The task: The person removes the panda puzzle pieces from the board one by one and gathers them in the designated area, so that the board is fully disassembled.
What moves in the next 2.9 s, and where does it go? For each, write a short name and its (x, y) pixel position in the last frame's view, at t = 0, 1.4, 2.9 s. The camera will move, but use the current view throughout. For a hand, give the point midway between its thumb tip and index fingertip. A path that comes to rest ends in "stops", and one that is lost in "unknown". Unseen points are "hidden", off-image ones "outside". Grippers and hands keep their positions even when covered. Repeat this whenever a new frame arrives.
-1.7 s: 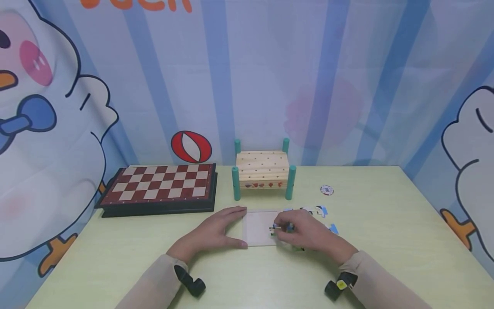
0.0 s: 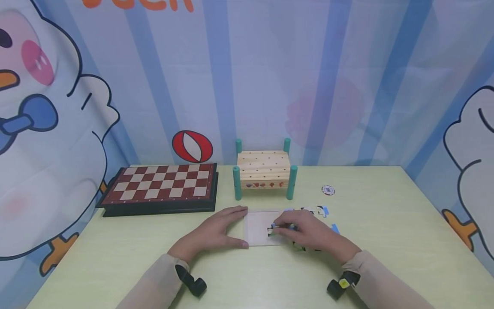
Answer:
green and black panda puzzle piece: (273, 231) (326, 230) (342, 246)
right hand: (271, 224) (320, 223) (338, 238)

